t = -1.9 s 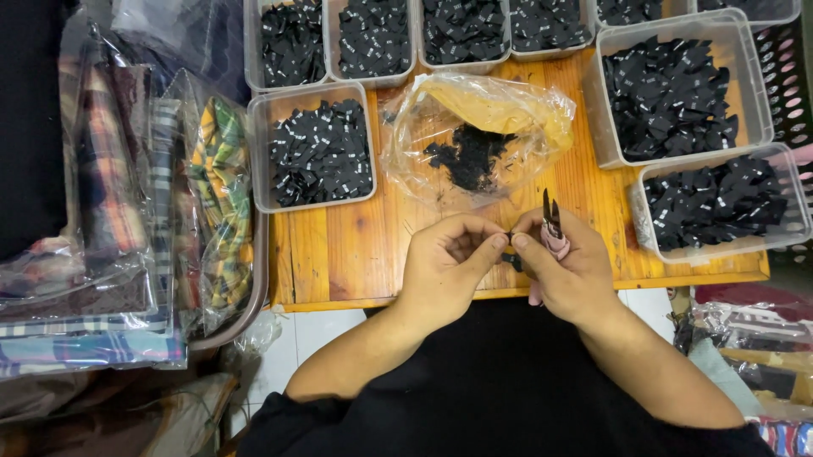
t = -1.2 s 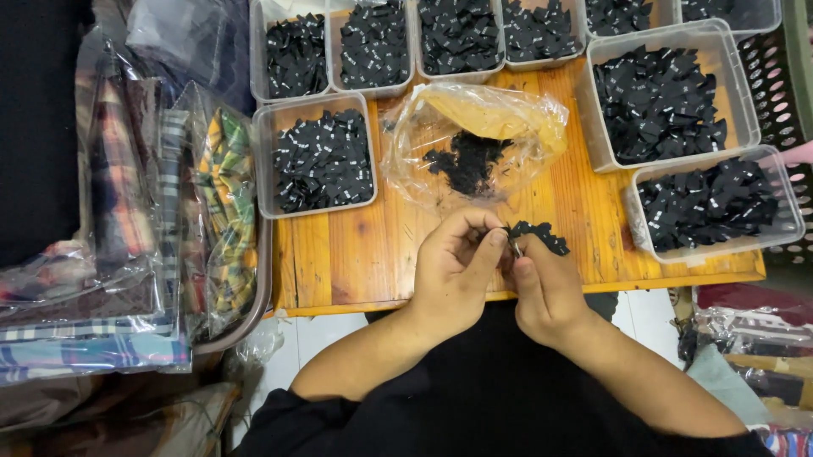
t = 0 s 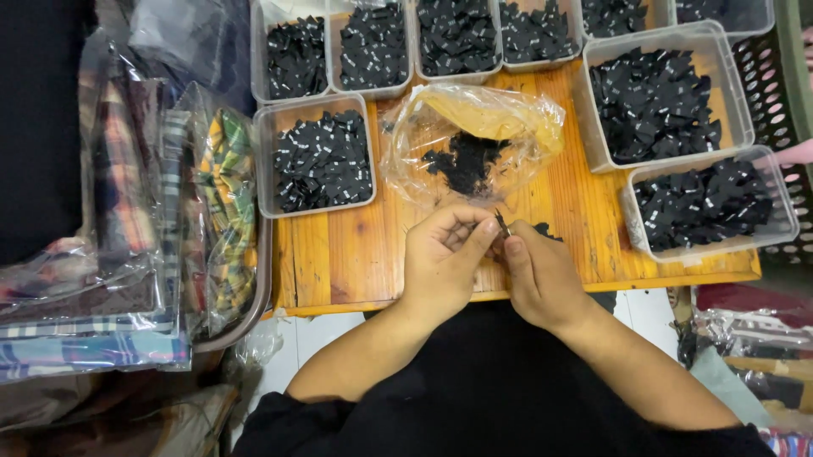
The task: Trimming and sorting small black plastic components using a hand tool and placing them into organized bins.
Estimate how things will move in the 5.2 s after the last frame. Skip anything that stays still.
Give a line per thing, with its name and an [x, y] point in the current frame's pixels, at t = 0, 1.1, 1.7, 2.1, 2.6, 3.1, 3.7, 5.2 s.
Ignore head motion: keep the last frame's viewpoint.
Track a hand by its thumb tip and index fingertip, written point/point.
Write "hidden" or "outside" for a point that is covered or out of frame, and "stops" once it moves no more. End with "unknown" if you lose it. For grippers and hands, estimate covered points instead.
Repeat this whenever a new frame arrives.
pink-handled thread snips: [507, 235] [487, 197] [491, 189] [553, 193] [535, 197] [505, 210] [504, 208] [539, 209]
small black label: [497, 221] [481, 187] [479, 179] [490, 188] [485, 186] [483, 190] [483, 189] [489, 204]
left hand: [496, 220]/[499, 215] [472, 182]/[476, 184] [469, 173]/[472, 171] [485, 195]/[487, 184] [476, 190]/[481, 182] [477, 194]/[483, 188] [481, 193]/[483, 187] [485, 207]/[459, 150]
right hand: [516, 236]/[500, 259] [493, 197]/[481, 217] [500, 178]/[496, 216] [535, 189]/[518, 190] [519, 200]/[503, 199] [516, 211]/[504, 235] [511, 215]/[507, 233] [501, 206]/[499, 200]

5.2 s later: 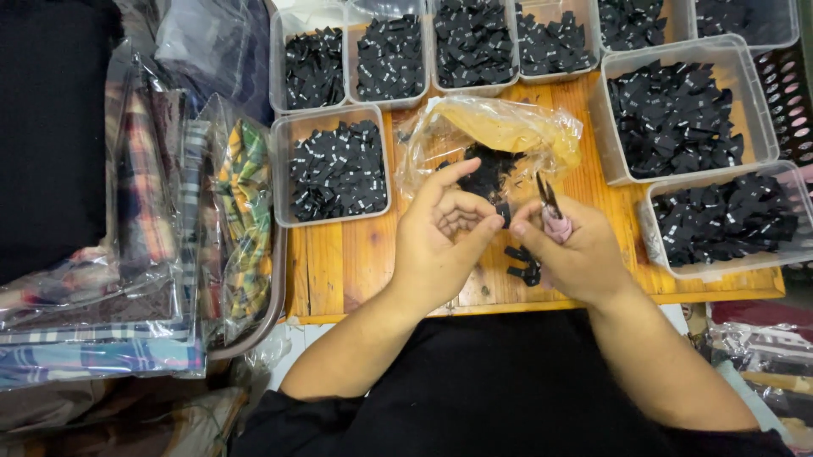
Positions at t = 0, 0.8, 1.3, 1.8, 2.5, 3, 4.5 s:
pink-handled thread snips: [555, 221] [569, 216] [579, 217] [607, 225] [613, 228] [604, 229] [535, 221]
small black label: [504, 216] [506, 227] [486, 220] [330, 177] hidden hidden hidden
small black label: hidden hidden hidden hidden hidden [519, 242] [489, 201]
left hand: [501, 220]/[475, 161] [486, 223]/[487, 178] [484, 226]/[473, 198] [335, 183]/[334, 166] [496, 266]/[504, 264] [517, 247]/[516, 247] [485, 208]/[490, 197]
right hand: [516, 217]/[514, 210] [522, 222]/[520, 217] [541, 219]/[532, 211] [568, 223]/[569, 214] [578, 225]/[577, 217] [567, 229]/[563, 225] [543, 222]/[521, 236]

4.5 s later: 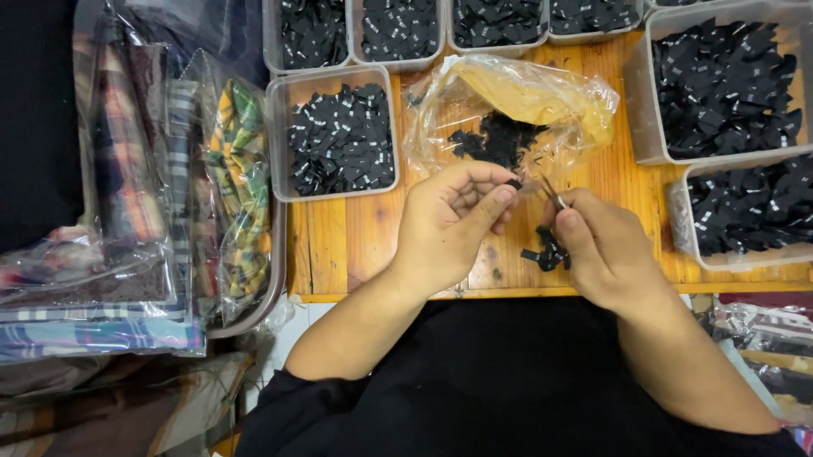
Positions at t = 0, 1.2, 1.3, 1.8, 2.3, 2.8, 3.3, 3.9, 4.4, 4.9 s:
pink-handled thread snips: [560, 206] [536, 212] [535, 212] [527, 202] [534, 187] [553, 188] [546, 199] [531, 205] [523, 211] [522, 209]
left hand: [508, 191]/[514, 179] [505, 197]/[510, 191] [505, 197]/[510, 191] [502, 188]/[507, 185] [495, 180]/[500, 175] [503, 179]/[499, 161] [510, 186]/[506, 170] [503, 189]/[493, 182] [494, 198]/[464, 176] [497, 198]/[470, 175]
right hand: [570, 207]/[543, 221] [544, 219]/[534, 234] [545, 217]/[537, 235] [537, 207]/[533, 228] [546, 187]/[543, 224] [566, 184]/[536, 214] [558, 198]/[530, 229] [545, 210]/[530, 232] [521, 210]/[512, 224] [529, 216]/[522, 231]

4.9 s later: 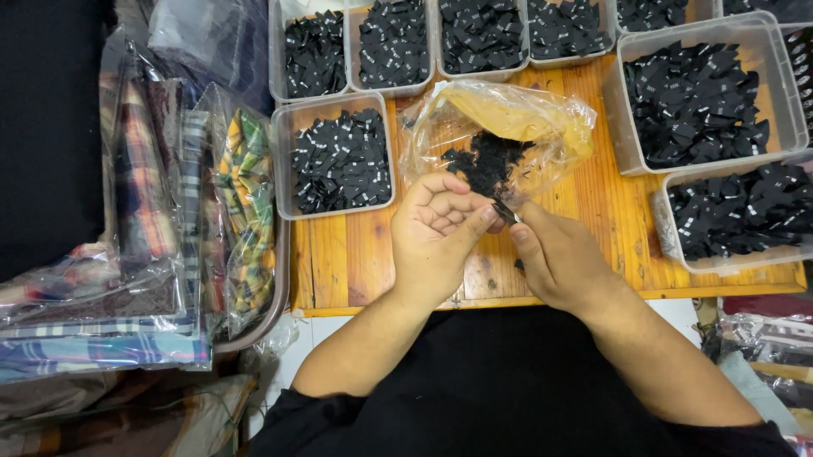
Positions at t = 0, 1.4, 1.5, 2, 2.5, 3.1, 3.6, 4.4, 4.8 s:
pink-handled thread snips: [513, 220] [544, 182] [560, 188] [592, 236] [536, 261] [571, 231] [584, 231] stops
small black label: [498, 208] [471, 182] [462, 185] hidden hidden hidden hidden hidden hidden
left hand: [488, 209]/[462, 189] [461, 183]/[453, 159] [445, 183]/[447, 162] [343, 193]/[326, 170] [337, 179]/[324, 166] [499, 244]/[499, 233] [527, 240]/[534, 226] [515, 260]/[528, 247] [533, 238]/[538, 218]
right hand: [519, 225]/[515, 241] [552, 182]/[540, 222] [565, 195]/[556, 220] [570, 243]/[579, 241] [539, 270]/[541, 268] [533, 234]/[540, 222] [541, 232]/[543, 213] [550, 235]/[546, 235] [547, 230]/[539, 228]

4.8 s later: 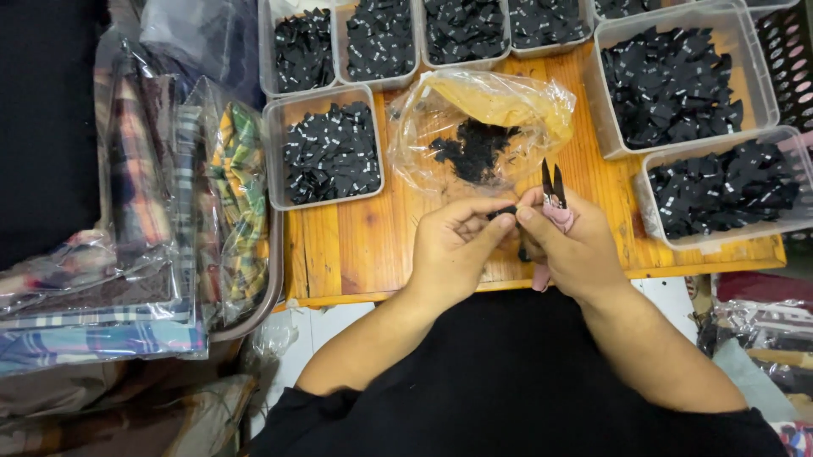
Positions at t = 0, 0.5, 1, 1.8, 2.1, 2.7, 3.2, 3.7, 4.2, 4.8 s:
pink-handled thread snips: [556, 212] [529, 220] [516, 223] [507, 211] [501, 204] [495, 187] [549, 190] [556, 205] [565, 194] [580, 203]
small black label: [503, 212] [500, 204] [498, 205] [490, 193] [485, 186] [483, 176] [487, 184] [497, 214] [510, 192] [513, 208]
left hand: [512, 217]/[516, 197] [495, 208]/[500, 198] [493, 209]/[497, 199] [484, 198]/[490, 193] [481, 192]/[486, 186] [474, 177]/[478, 177] [481, 191]/[489, 181] [480, 220]/[507, 204] [508, 201]/[503, 187] [524, 216]/[517, 202]
right hand: [526, 209]/[518, 209] [540, 223]/[519, 248] [520, 222]/[510, 234] [510, 214]/[502, 232] [503, 203]/[493, 219] [497, 191]/[499, 217] [522, 190]/[516, 187] [514, 207]/[513, 190] [525, 193]/[523, 185] [531, 209]/[533, 190]

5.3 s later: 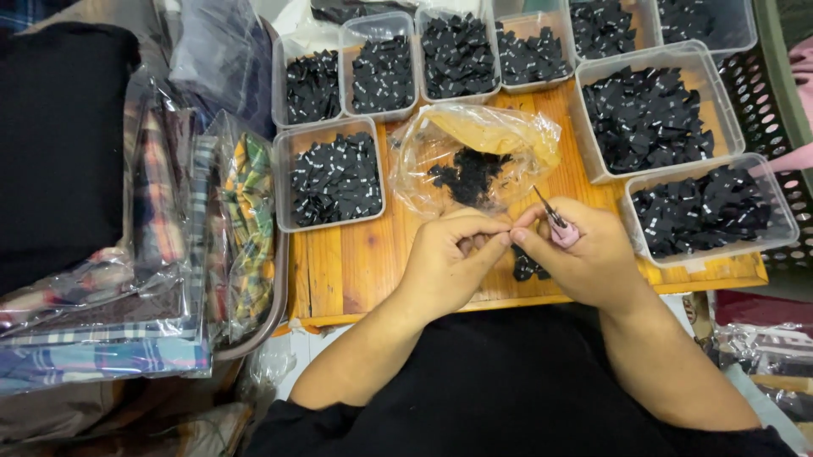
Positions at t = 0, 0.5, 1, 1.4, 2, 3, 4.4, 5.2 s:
pink-handled thread snips: [561, 227] [554, 214] [615, 209] [593, 209] [581, 197] [547, 180] [502, 184] [493, 193]
small black label: [511, 231] [501, 212] [452, 182] [438, 168] [442, 170] [466, 139] [482, 168] [478, 180]
left hand: [513, 238]/[517, 229] [498, 218]/[505, 211] [445, 186]/[448, 177] [431, 167]/[434, 159] [433, 170]/[436, 163] [461, 140]/[463, 132] [478, 167]/[482, 163] [473, 178]/[476, 176]
right hand: [519, 231]/[519, 220] [515, 220]/[516, 200] [588, 197]/[583, 207] [570, 198]/[569, 207] [562, 186]/[560, 192] [550, 186]/[533, 194] [503, 188]/[504, 205] [498, 194]/[508, 217]

